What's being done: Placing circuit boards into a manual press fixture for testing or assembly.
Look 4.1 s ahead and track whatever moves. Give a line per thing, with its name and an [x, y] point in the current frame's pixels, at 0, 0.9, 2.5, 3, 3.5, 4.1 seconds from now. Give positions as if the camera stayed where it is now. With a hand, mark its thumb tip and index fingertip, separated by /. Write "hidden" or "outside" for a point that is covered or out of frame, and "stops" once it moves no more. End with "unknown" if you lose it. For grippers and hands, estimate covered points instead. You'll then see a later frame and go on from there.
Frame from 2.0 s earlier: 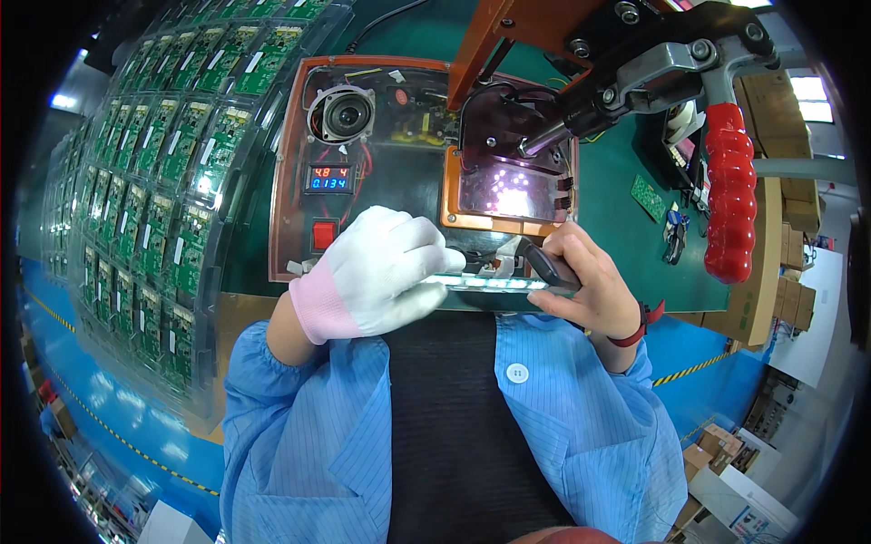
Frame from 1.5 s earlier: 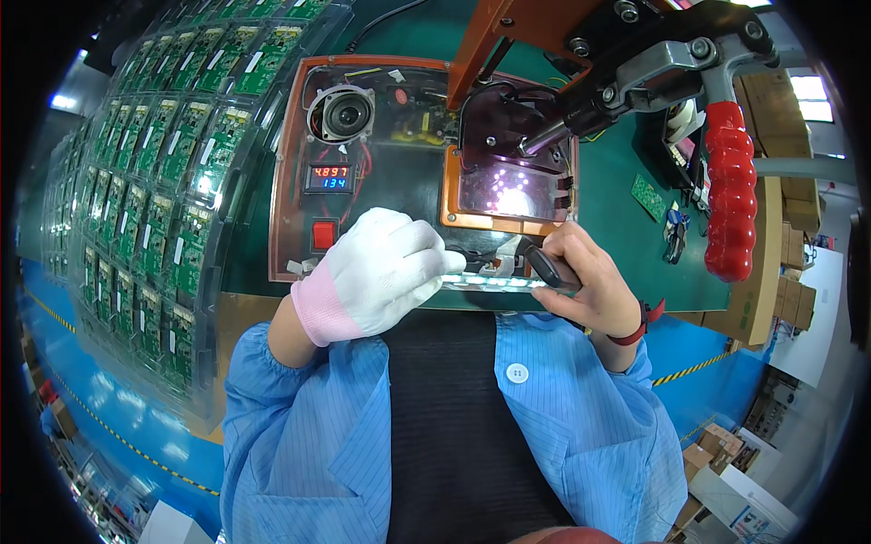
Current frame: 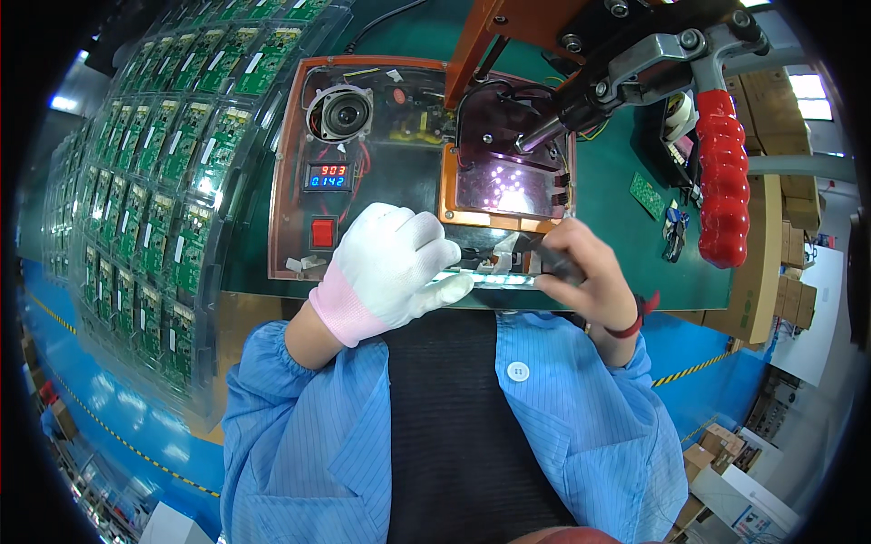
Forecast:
black remote control: [555, 261] [598, 180] [591, 171] [589, 176] [594, 175] [602, 173]
right hand: [548, 276]/[549, 247] [617, 172]/[595, 171] [601, 175]/[593, 157] [600, 177]/[592, 157] [597, 180]/[587, 160] [605, 171]/[599, 157]

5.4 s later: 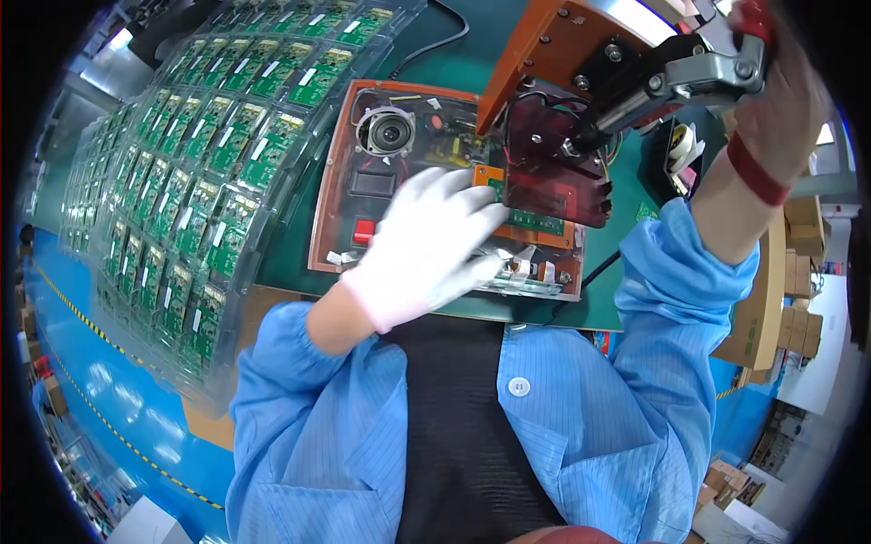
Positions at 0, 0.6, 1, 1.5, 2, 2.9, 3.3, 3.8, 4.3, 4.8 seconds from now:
black remote control: hidden hidden hidden hidden hidden hidden hidden [144, 468] [208, 260] [184, 445]
red-handled press lever: [753, 24] [737, 13] [736, 15] [742, 14] [721, 4] [737, 16] [730, 11] stops
green circuit board: [528, 216] [306, 256] [146, 301] [56, 338] [95, 268] hidden hidden hidden hidden hidden
clear tray of labelled circuit boards: [225, 170] [225, 170] [225, 170] [225, 170] [225, 170] [190, 192] [178, 220] [167, 297] [154, 320] [191, 467]
left hand: [501, 260]/[496, 208] [565, 257]/[556, 236] [534, 328]/[539, 318] [52, 378]/[45, 363] [79, 281]/[80, 271] [130, 387]/[119, 390] [128, 423]/[119, 423] [149, 479]/[140, 476] [132, 474]/[139, 473] outside

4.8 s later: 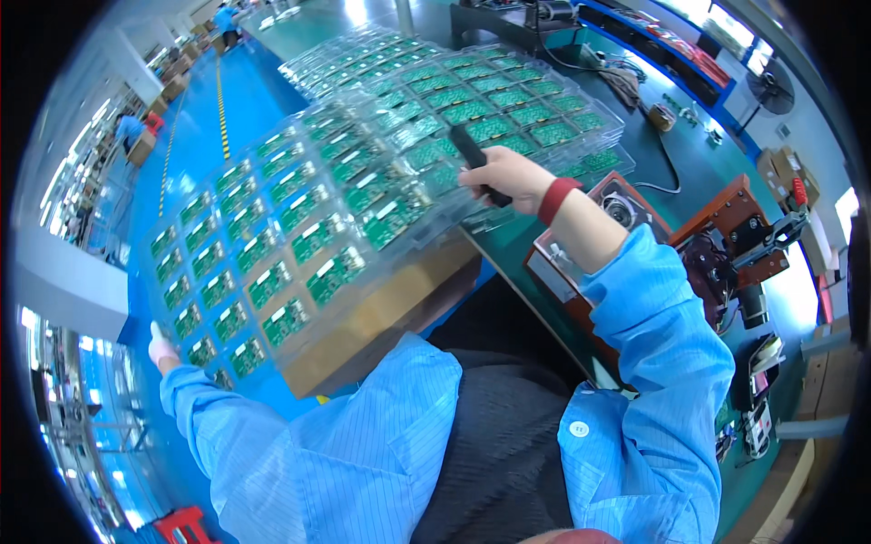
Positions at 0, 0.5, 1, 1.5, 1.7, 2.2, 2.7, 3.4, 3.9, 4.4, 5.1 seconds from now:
black remote control: [476, 160] [364, 332] [406, 286] [392, 291] [384, 294] [366, 301] [682, 365] [742, 342] [738, 329] [732, 326] [731, 326]
clear tray of labelled circuit boards: [288, 231] [246, 425] [294, 342] [302, 279] [303, 277] [295, 263] [460, 246] stops
clear tray of green circuit boards: [483, 109] [483, 109] [483, 109] [483, 109] [483, 109] [483, 109] [448, 132] [587, 103] [606, 96] [618, 94] [458, 124]
left hand: [153, 315]/[167, 327] [176, 530]/[197, 537] [204, 412]/[215, 416] [229, 323]/[238, 332] [236, 322]/[246, 330] [238, 257]/[233, 254] [448, 207]/[446, 182] [484, 160]/[486, 143] [495, 147]/[493, 129] [500, 186]/[499, 166] [601, 128]/[597, 117]
right hand: [460, 178]/[464, 179] [369, 357]/[370, 352] [402, 304]/[403, 301] [387, 264]/[387, 264] [387, 269]/[387, 269] [366, 310]/[356, 300] [657, 377]/[664, 345] [740, 336]/[743, 324] [735, 324]/[737, 313] [729, 319]/[731, 309] [729, 321]/[730, 311]

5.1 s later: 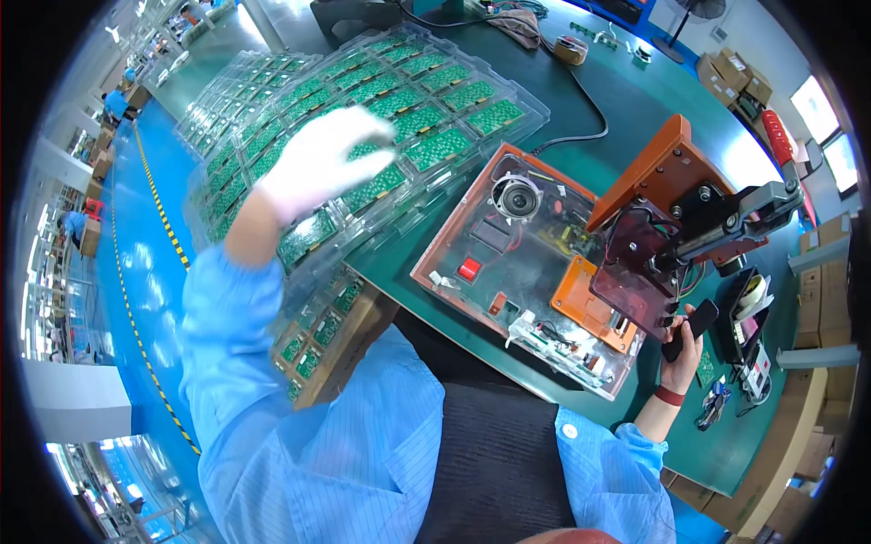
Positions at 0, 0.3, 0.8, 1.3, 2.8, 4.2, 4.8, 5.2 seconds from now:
black remote control: [690, 329] [684, 332] [683, 332] [688, 315] hidden [764, 230] [714, 342] [640, 336]
red-handled press lever: [777, 139] [777, 139] [777, 139] hidden hidden hidden [724, 277] [725, 279]
green circuit board: [495, 117] [499, 115] [493, 85] [590, 275] [608, 305] [599, 294] stops
left hand: [385, 158]/[385, 136] [500, 116]/[487, 99] [495, 104]/[493, 75] [584, 263]/[590, 245] [600, 329]/[614, 293] [581, 334]/[594, 295] [493, 283]/[496, 264] [520, 292]/[526, 279]

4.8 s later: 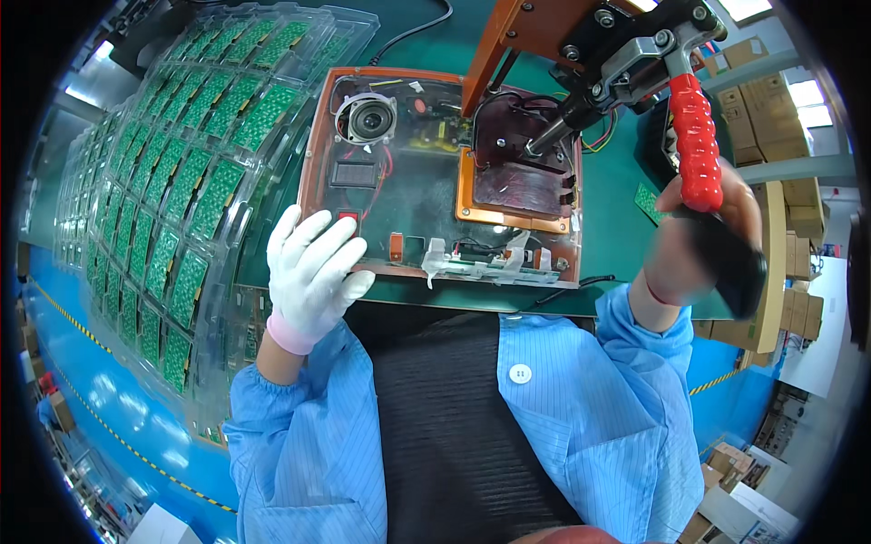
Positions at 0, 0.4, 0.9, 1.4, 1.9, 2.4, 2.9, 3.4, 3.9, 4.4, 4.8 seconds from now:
black remote control: [725, 261] [590, 234] [628, 180] [611, 167] [616, 166] [616, 166] [615, 163] [609, 166] [610, 161] [605, 227] [618, 178]
left hand: [369, 268]/[359, 244] [407, 262]/[406, 244] [458, 237]/[483, 217] [473, 233]/[466, 228] [476, 232]/[459, 233] [467, 231]/[453, 236] [477, 231]/[463, 231] [475, 231]/[463, 231] [472, 232]/[476, 224] [460, 231]/[481, 215] [475, 247]/[479, 221]
right hand: [642, 217]/[699, 171] [572, 265]/[579, 227] [615, 181]/[612, 162] [624, 162]/[608, 156] [635, 162]/[618, 153] [632, 163]/[617, 153] [632, 161]/[615, 150] [622, 161]/[607, 154] [620, 159]/[599, 154] [615, 230]/[590, 212] [624, 187]/[611, 163]

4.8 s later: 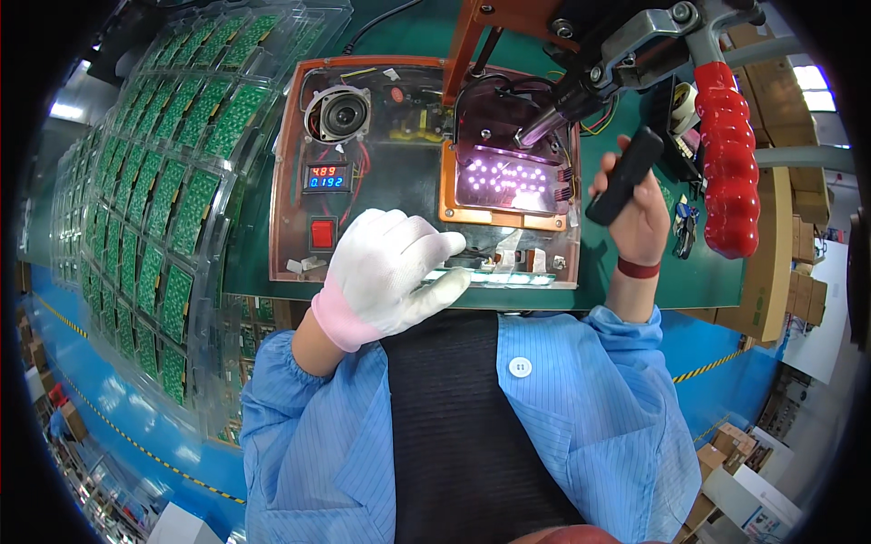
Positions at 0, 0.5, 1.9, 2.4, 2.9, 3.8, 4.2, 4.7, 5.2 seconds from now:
black remote control: [625, 175] [601, 156] [597, 146] [596, 146] [614, 158] [530, 259] [532, 259] [534, 260] [549, 267]
left hand: [452, 273]/[456, 244] [488, 278]/[453, 243] [449, 275]/[453, 255] [448, 274]/[452, 255] [450, 276]/[456, 254] [440, 278]/[443, 257] [439, 273]/[443, 254] [439, 274]/[445, 253] [420, 275]/[450, 255]
right hand: [631, 188]/[617, 157] [612, 162]/[598, 134] [602, 167]/[599, 143] [600, 166]/[598, 150] [605, 162]/[600, 153] [523, 286]/[532, 248] unknown

